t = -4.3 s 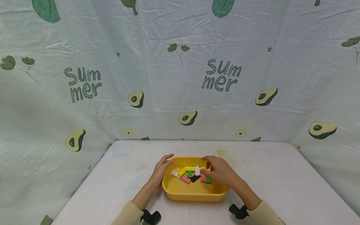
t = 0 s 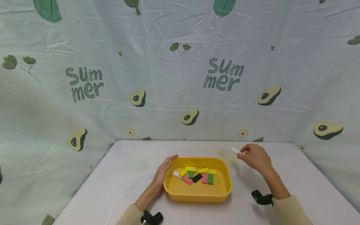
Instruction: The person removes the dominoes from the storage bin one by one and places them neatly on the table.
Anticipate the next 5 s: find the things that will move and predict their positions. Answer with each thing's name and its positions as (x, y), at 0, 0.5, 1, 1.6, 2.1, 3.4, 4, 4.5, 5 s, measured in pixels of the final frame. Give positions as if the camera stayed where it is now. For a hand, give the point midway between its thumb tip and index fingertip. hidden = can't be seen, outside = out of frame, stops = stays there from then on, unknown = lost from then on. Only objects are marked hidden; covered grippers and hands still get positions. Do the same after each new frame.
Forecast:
white domino: (236, 151) (238, 156) (236, 160) stops
right hand: (237, 155) (240, 159) (239, 165) (235, 164) (234, 164) (235, 164) (235, 163) (234, 163) (222, 154)

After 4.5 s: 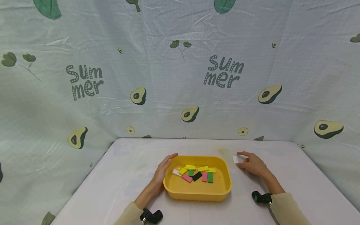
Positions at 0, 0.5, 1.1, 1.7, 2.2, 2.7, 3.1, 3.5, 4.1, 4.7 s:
black domino: (197, 176) (197, 176) (197, 176) (198, 174) (198, 175) (197, 176) (197, 174) (201, 165) (212, 153) (230, 144)
right hand: (235, 160) (222, 151) (197, 167) (196, 174) (198, 174) (198, 175) (198, 174) (202, 167) (213, 156) (231, 148)

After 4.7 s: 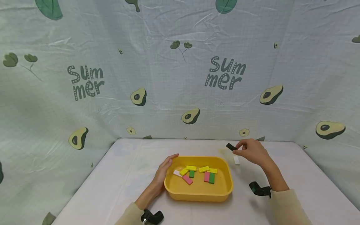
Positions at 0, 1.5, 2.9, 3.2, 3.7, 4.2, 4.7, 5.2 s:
black domino: (231, 148) (247, 155) stops
right hand: (232, 151) (246, 157) (245, 158) (244, 157) (244, 158) (244, 158) (244, 156) (234, 148)

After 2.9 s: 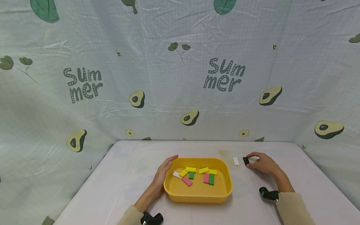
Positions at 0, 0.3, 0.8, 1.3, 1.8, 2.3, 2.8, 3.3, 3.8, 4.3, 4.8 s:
right hand: (245, 162) (244, 161) (244, 162) (244, 162) (244, 160) (234, 152) (208, 156) (188, 175) (185, 184) (186, 184) (186, 187)

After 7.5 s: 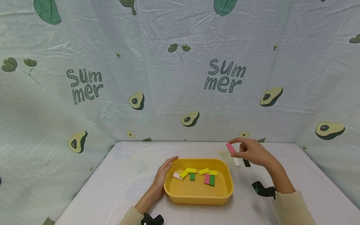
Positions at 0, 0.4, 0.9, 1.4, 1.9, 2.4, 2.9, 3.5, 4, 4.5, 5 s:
pink domino: (231, 149) (244, 147) (254, 152) (256, 160) stops
right hand: (228, 150) (240, 148) (250, 152) (255, 160) (254, 162) (254, 162) (255, 162) (255, 162) (251, 155) (231, 148) (205, 162)

